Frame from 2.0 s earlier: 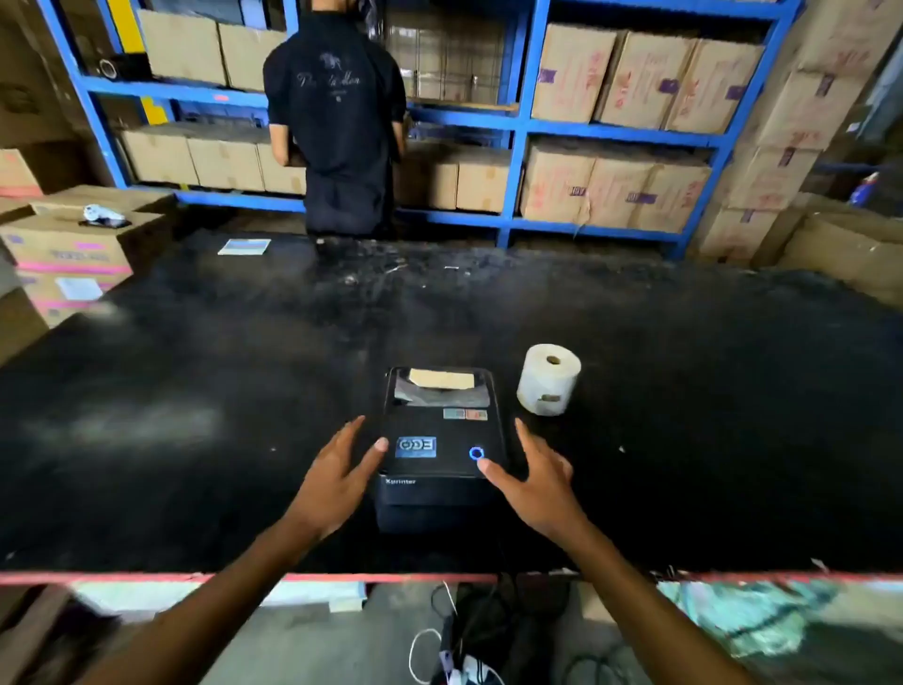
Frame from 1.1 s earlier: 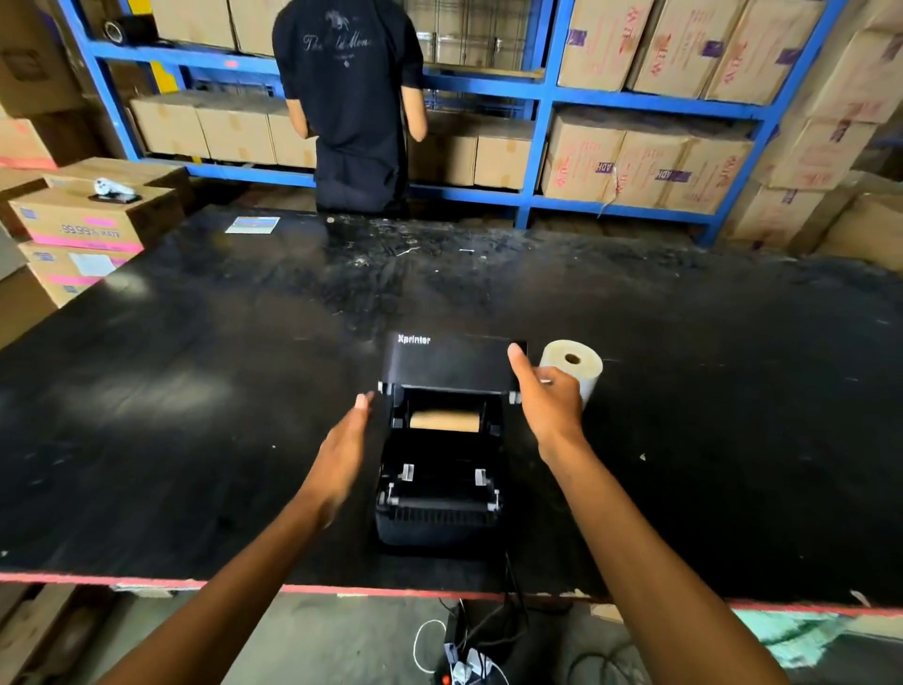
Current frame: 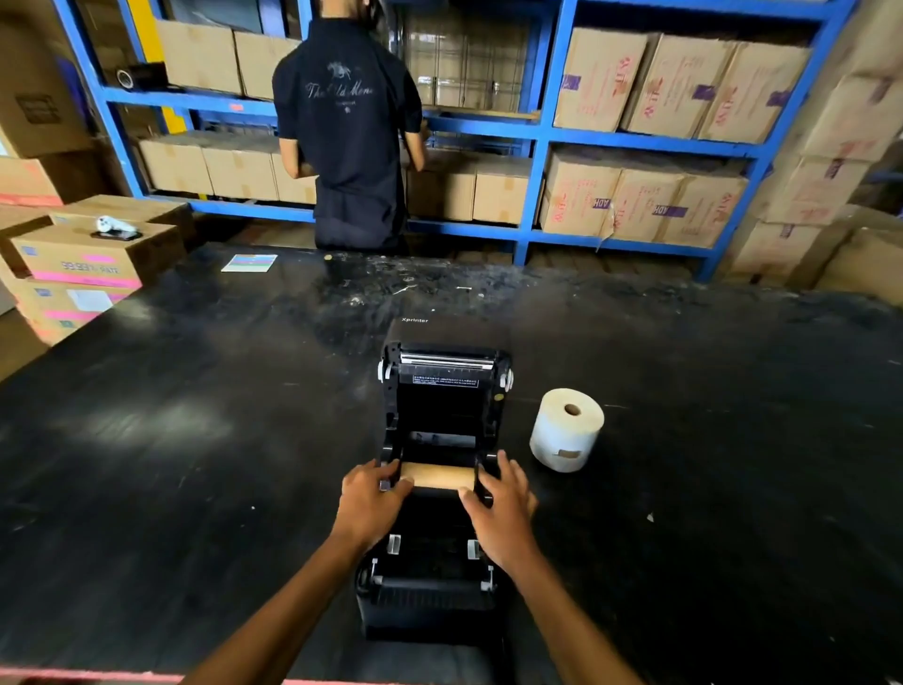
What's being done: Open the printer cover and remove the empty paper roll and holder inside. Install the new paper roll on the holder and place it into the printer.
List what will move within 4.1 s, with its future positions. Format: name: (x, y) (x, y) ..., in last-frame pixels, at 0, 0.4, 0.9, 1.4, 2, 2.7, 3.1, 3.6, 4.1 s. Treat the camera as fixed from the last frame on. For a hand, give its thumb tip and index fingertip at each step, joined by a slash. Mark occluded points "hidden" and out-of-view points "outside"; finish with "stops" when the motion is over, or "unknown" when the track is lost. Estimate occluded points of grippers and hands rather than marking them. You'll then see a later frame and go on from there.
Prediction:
empty brown cardboard core: (437, 476) (557, 477) (666, 523) (600, 490) (610, 550) stops
black roll holder spindle: (477, 479) (607, 481) (703, 521) (677, 492) (639, 569) stops
black holder end plate: (398, 472) (514, 464) (562, 498) hidden hidden hidden hidden hidden hidden
white label paper roll: (566, 429) (566, 429) (566, 429) (566, 429) (566, 429) (590, 429) (624, 448) (655, 470) (634, 493)
small brown tape strip: (567, 455) (567, 455) (567, 455) (567, 455) (567, 455) (589, 433) (629, 457) (743, 513) hidden
left hand: (409, 477)/(400, 460) (517, 479)/(518, 457) (558, 499)/(551, 487) (586, 493)/(578, 486) (569, 477)/(557, 477) (564, 419)/(569, 445) (623, 431)/(611, 456) (654, 454)/(641, 478) (625, 477)/(623, 495)
right hand: (464, 487)/(472, 467) (591, 479)/(607, 456) (712, 518)/(711, 508) (698, 488)/(691, 485) (648, 487)/(649, 481) (610, 417)/(605, 424) (652, 443)/(653, 421) (735, 505)/(743, 502) (701, 524)/(703, 525)

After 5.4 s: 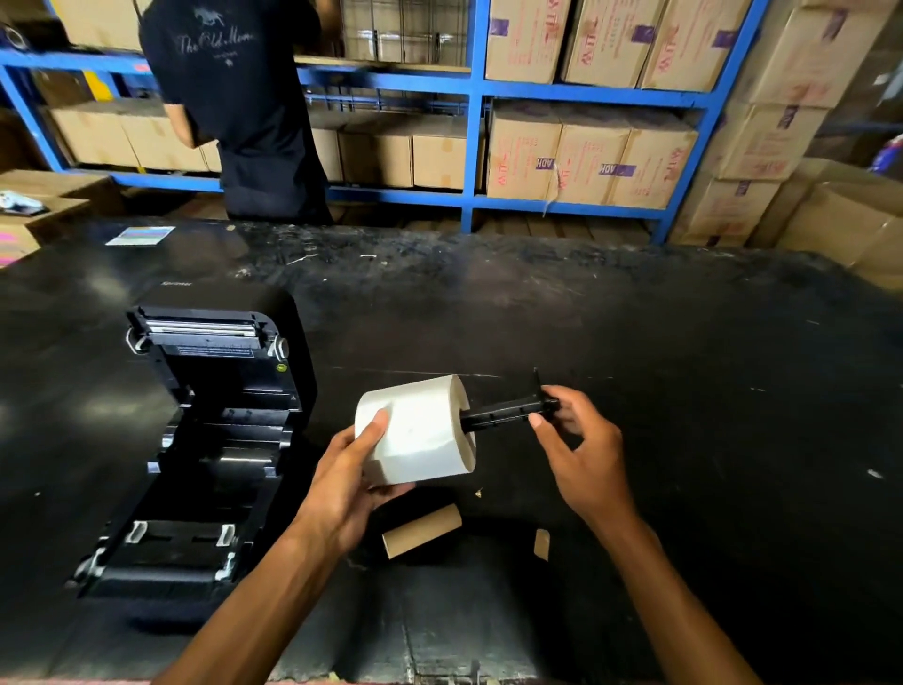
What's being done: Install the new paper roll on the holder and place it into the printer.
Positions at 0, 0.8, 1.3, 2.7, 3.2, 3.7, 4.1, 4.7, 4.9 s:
black roll holder spindle: (505, 412) (459, 431) (434, 441) (288, 445) hidden hidden hidden hidden hidden
black holder end plate: hidden hidden (380, 472) (300, 442) (226, 444) (103, 434) hidden hidden hidden
white label paper roll: (415, 431) (473, 414) (482, 453) (359, 449) (284, 454) (169, 430) (189, 449) (201, 456) (202, 461)
left hand: (387, 420)/(386, 424) (432, 380)/(436, 393) (370, 487)/(361, 471) (288, 457)/(298, 421) (212, 441)/(240, 422) (116, 428)/(131, 420) (140, 451)/(155, 426) (153, 467)/(170, 439) (156, 476)/(175, 447)
right hand: (532, 418)/(539, 386) (501, 384)/(491, 387) (507, 424)/(496, 431) (378, 430)/(380, 413) (288, 440)/(315, 420) (175, 417)/(222, 377) (198, 445)/(248, 403) (205, 460)/(251, 413) (207, 464)/(251, 414)

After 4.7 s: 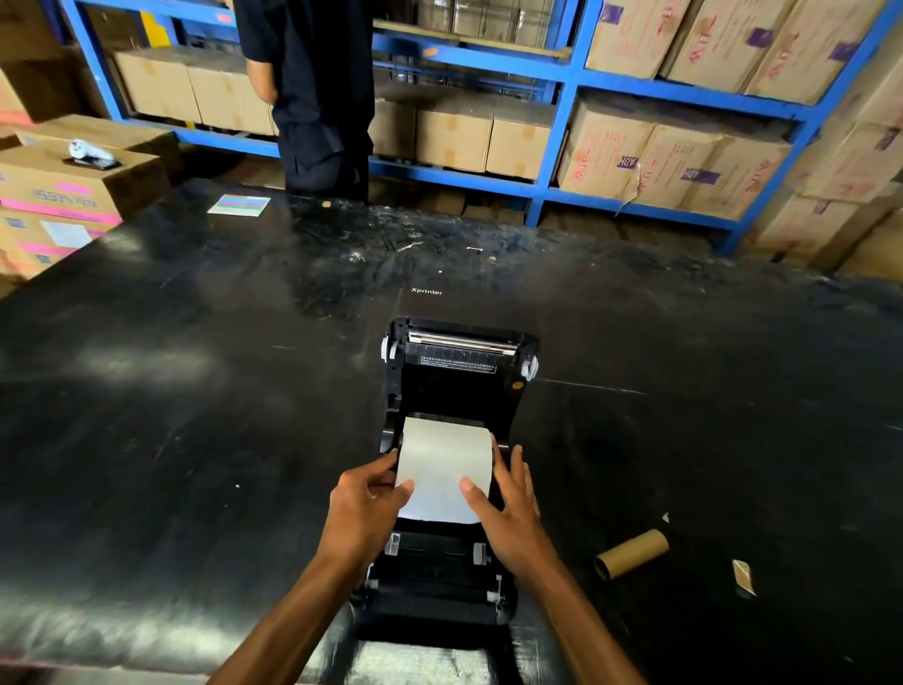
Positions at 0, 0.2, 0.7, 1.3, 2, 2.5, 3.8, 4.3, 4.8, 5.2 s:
white label paper roll: (444, 470) (445, 475) (445, 475) (445, 479) (446, 480) (444, 482) (445, 480) (444, 481) (445, 481) (443, 494)
left hand: (412, 481)/(418, 452) (412, 490)/(420, 460) (409, 487)/(411, 475) (400, 516)/(395, 503) (408, 516)/(395, 479) (399, 521)/(396, 482) (390, 521)/(393, 494) (413, 559)/(410, 524) (394, 655)/(406, 638) outside
right hand: (459, 477)/(495, 431) (462, 482)/(499, 433) (465, 492)/(478, 495) (477, 529)/(477, 538) (471, 524)/(478, 545) (469, 529)/(474, 545) (470, 560)/(480, 540) (459, 577)/(454, 576) (456, 665)/(474, 676) outside

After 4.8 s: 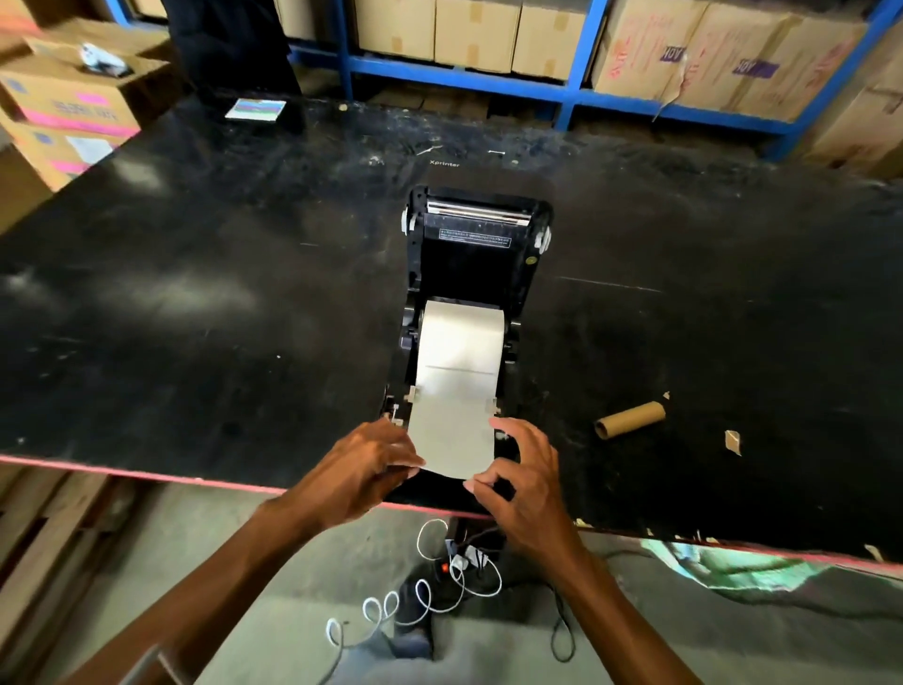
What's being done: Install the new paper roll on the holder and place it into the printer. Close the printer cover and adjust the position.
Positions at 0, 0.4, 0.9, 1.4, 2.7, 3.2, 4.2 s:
black label printer cover: (477, 229) (477, 229) (469, 232) (464, 333) (458, 356) stops
left hand: (417, 468)/(427, 459) (410, 528)/(416, 508) (363, 398)/(390, 429) (360, 376)/(364, 395) (392, 405)/(388, 414) (391, 403)/(388, 417) (389, 402)/(381, 416)
right hand: (468, 481)/(483, 489) (460, 540)/(476, 541) (492, 212)/(519, 175) (492, 401)/(577, 318) (511, 424)/(502, 422) (512, 423)/(514, 450) (513, 421)/(524, 462)

